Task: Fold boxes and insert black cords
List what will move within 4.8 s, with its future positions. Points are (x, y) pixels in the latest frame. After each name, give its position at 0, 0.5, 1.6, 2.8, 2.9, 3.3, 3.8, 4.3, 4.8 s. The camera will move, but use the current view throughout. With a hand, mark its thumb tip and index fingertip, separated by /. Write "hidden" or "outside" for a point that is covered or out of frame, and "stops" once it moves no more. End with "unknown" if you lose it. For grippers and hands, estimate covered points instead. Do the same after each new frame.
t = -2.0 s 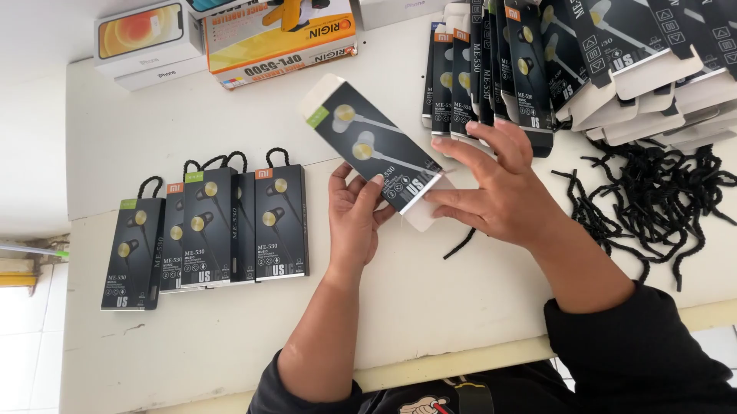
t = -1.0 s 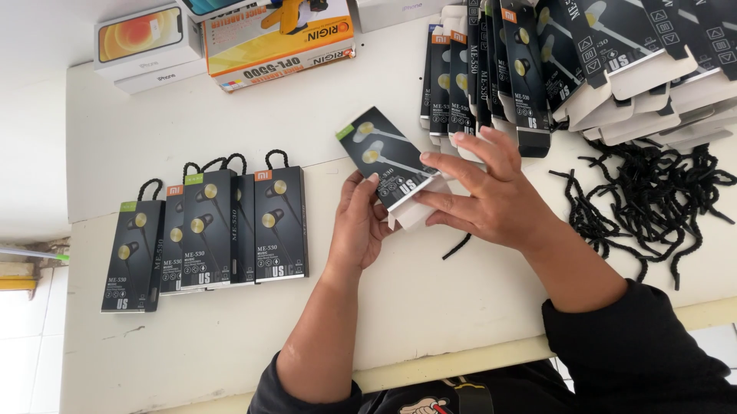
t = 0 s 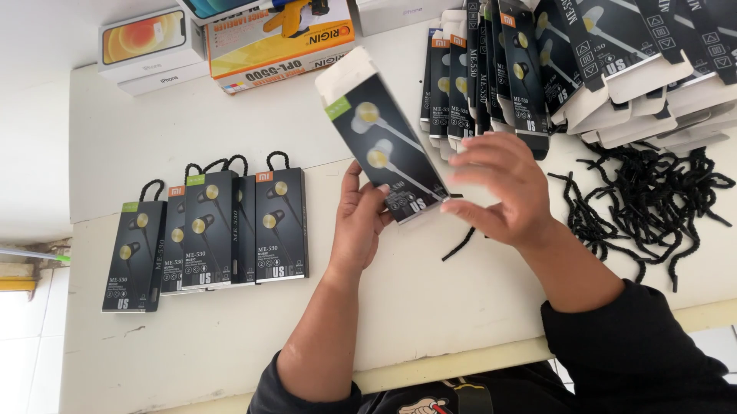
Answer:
black earphone box with green label: (383, 147) (441, 194) (385, 174) (374, 172) (370, 174) (378, 177) (370, 173) (395, 183) (346, 176)
left hand: (381, 191)/(367, 160) (382, 182)/(424, 174) (366, 176)/(388, 164) (355, 170)/(383, 162) (353, 173)/(379, 164) (363, 179)/(380, 168) (337, 174)/(372, 168) (358, 175)/(404, 176) (314, 183)/(349, 164)
right hand: (440, 207)/(448, 177) (450, 184)/(444, 166) (446, 196)/(448, 203) (444, 193)/(442, 181) (450, 200)/(450, 196) (445, 194)/(448, 191) (442, 197)/(455, 175) (443, 225)/(444, 182) (445, 220)/(437, 213)

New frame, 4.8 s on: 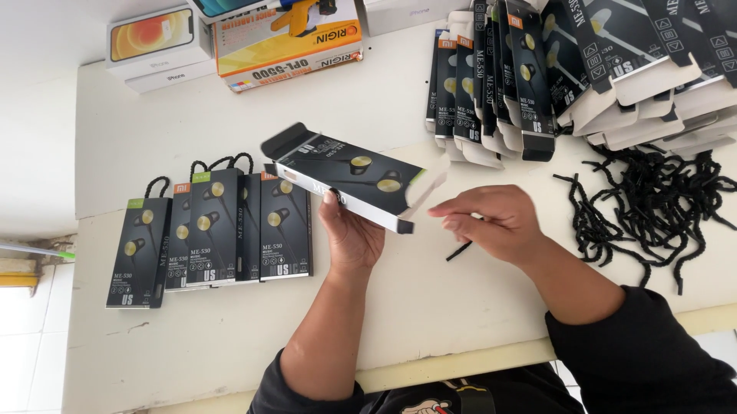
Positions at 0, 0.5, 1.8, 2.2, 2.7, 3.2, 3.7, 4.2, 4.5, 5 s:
black earphone box with green label: (349, 176) (353, 182) (368, 174) (479, 192) (390, 169) (430, 172) (426, 168) (416, 168) (395, 159) (409, 164)
left hand: (318, 183)/(353, 164) (349, 201)/(349, 158) (400, 205)/(345, 160) (421, 240)/(435, 182) (373, 173)/(410, 176) (425, 204)/(418, 166) (422, 197)/(413, 165) (405, 192)/(398, 167) (387, 180)/(386, 160) (400, 182)/(393, 160)
right hand: (448, 221)/(440, 214) (436, 221)/(434, 224) (457, 178)/(458, 178) (521, 128)/(522, 141) (455, 217)/(448, 168) (446, 181)/(451, 135) (448, 176)/(453, 141) (460, 163)/(452, 132) (460, 201)/(458, 184) (451, 222)/(436, 189)

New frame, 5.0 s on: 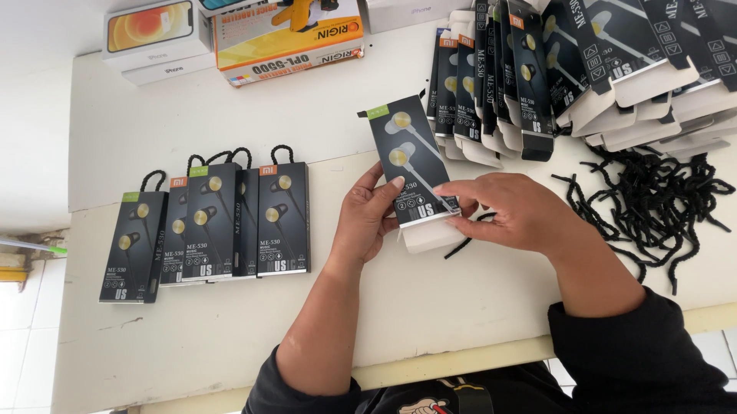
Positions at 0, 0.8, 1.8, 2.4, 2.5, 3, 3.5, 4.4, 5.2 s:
black earphone box with green label: (412, 163) (392, 152) (418, 158) (401, 156) (405, 158) (402, 158) (388, 147) (372, 136) (371, 137)
left hand: (404, 181)/(395, 159) (396, 177)/(372, 152) (419, 194)/(396, 163) (378, 179)/(378, 158) (385, 180)/(381, 155) (387, 177)/(384, 152) (363, 174)/(369, 157) (359, 170)/(357, 145) (362, 172)/(354, 148)
right hand: (454, 222)/(440, 189) (415, 237)/(423, 204) (426, 220)/(423, 227) (453, 215)/(444, 174) (452, 216)/(441, 177) (454, 204)/(438, 184) (431, 215)/(425, 214) (436, 200)/(439, 163) (436, 192)/(444, 166)

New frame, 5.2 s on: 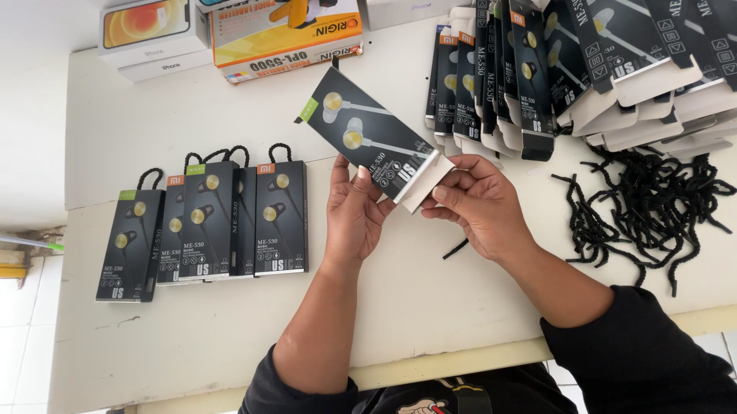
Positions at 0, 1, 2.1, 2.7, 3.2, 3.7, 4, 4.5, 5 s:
black earphone box with green label: (371, 136) (372, 133) (373, 135) (362, 138) (385, 144) (403, 154) (428, 134) (419, 113) (414, 107)
left hand: (362, 171)/(354, 147) (390, 183)/(346, 145) (404, 187)/(351, 149) (379, 178)/(344, 147) (397, 188)/(364, 149) (406, 203)/(375, 153) (441, 222)/(399, 149) (420, 200)/(387, 145) (420, 206)/(359, 141)
right hand: (437, 192)/(445, 166) (449, 173)/(458, 164) (434, 186)/(451, 173) (425, 213)/(462, 133) (425, 210)/(449, 144) (444, 199)/(449, 138) (464, 166)/(465, 135) (454, 209)/(478, 105) (449, 193)/(455, 144)

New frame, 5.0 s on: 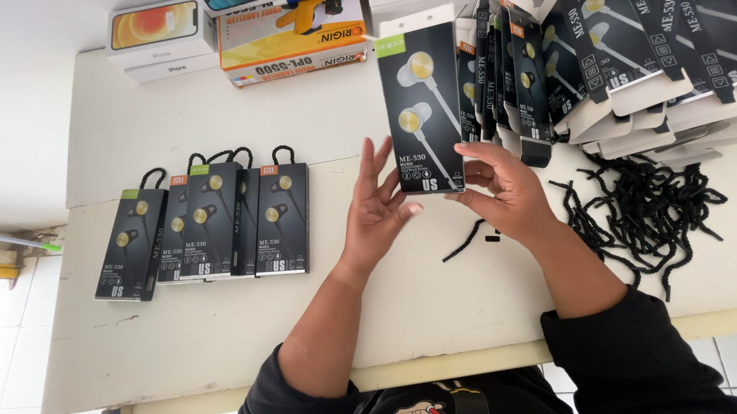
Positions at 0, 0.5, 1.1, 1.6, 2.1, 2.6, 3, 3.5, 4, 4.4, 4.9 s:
black earphone box with green label: (421, 109) (454, 152) (474, 183) (426, 179) (399, 177) (407, 174) stops
short black braided cord: (469, 240) (469, 240) (469, 240) (469, 240) (464, 241) (440, 196) (417, 186) (416, 178) (424, 177) (427, 176) (390, 181)
left hand: (424, 206)/(366, 142) (424, 201)/(407, 159) (414, 195)/(418, 172) (404, 195)/(380, 154) (393, 195)/(370, 152) (445, 215)/(442, 186) (397, 179)/(407, 175) (366, 171)/(381, 175) (371, 170)/(388, 180) (373, 169)/(388, 181) (402, 185)/(342, 156)
right hand: (452, 195)/(459, 147) (450, 191)/(456, 164) (463, 197)/(471, 169) (443, 207)/(433, 184) (463, 252)/(463, 245) (456, 207)/(454, 197) (444, 210)/(439, 192) (458, 187)/(460, 180) (472, 177)/(475, 172) (475, 175)/(475, 165) (443, 203)/(446, 191)

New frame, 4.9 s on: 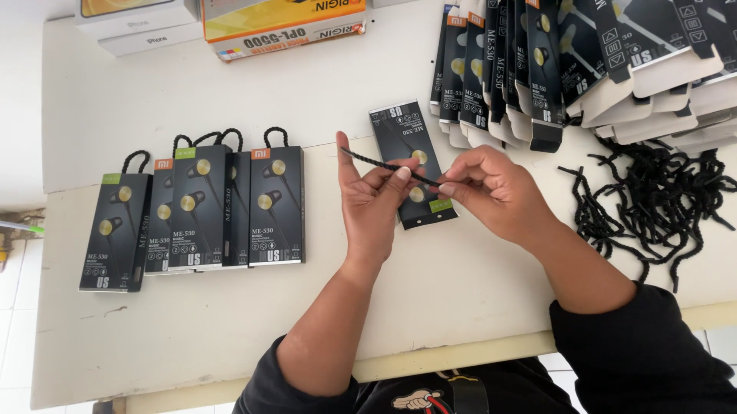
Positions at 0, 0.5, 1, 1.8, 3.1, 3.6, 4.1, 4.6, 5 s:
black earphone box with green label: (411, 161) (411, 161) (411, 161) (411, 161) (420, 110) (433, 109) (436, 113) (438, 124) (426, 120)
short black braided cord: (394, 168) (412, 174) (410, 179) hidden (440, 173) (459, 176) (464, 177) (465, 181) hidden
left hand: (404, 170)/(339, 139) (411, 174)/(347, 141) (394, 173)/(357, 140) (441, 198)/(423, 161) (406, 180)/(380, 146) (425, 191)/(407, 155) (436, 199)/(427, 171) (422, 190)/(420, 166) (414, 185)/(409, 154)
right hand: (447, 189)/(451, 176) (432, 190)/(434, 184) (423, 216)/(428, 168) (435, 198)/(437, 189) (444, 177)/(440, 171) (450, 179)/(448, 172) (451, 180)/(454, 174) (443, 187)/(442, 178) (438, 190)/(446, 184)

